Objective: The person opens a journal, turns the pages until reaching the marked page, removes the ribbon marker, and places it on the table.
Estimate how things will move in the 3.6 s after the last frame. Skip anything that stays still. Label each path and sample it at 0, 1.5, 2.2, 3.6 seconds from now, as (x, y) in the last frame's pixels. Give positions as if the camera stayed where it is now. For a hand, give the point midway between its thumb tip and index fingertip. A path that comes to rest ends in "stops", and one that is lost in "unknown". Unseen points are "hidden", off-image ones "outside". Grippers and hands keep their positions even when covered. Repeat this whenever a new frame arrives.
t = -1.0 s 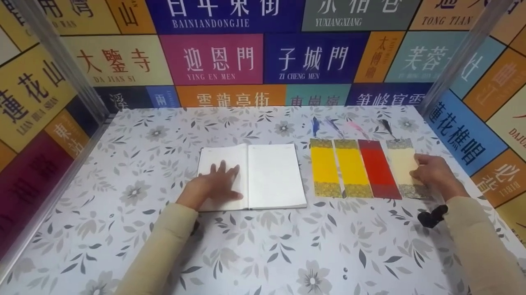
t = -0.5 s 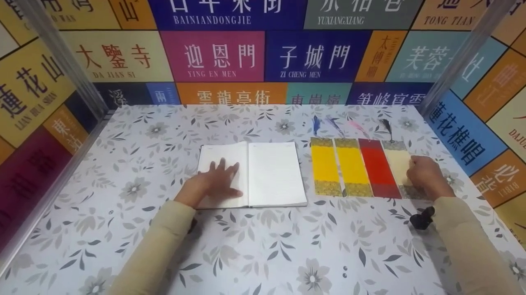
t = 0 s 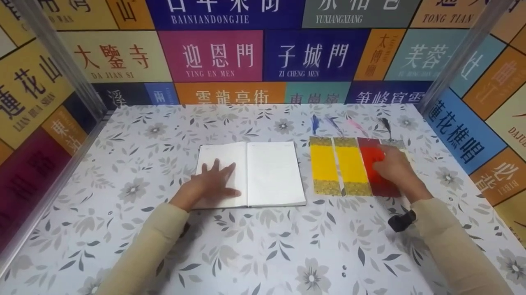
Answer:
left hand: (241, 173) (205, 164) (206, 146) unknown
right hand: (376, 151) (300, 167) (301, 167) unknown

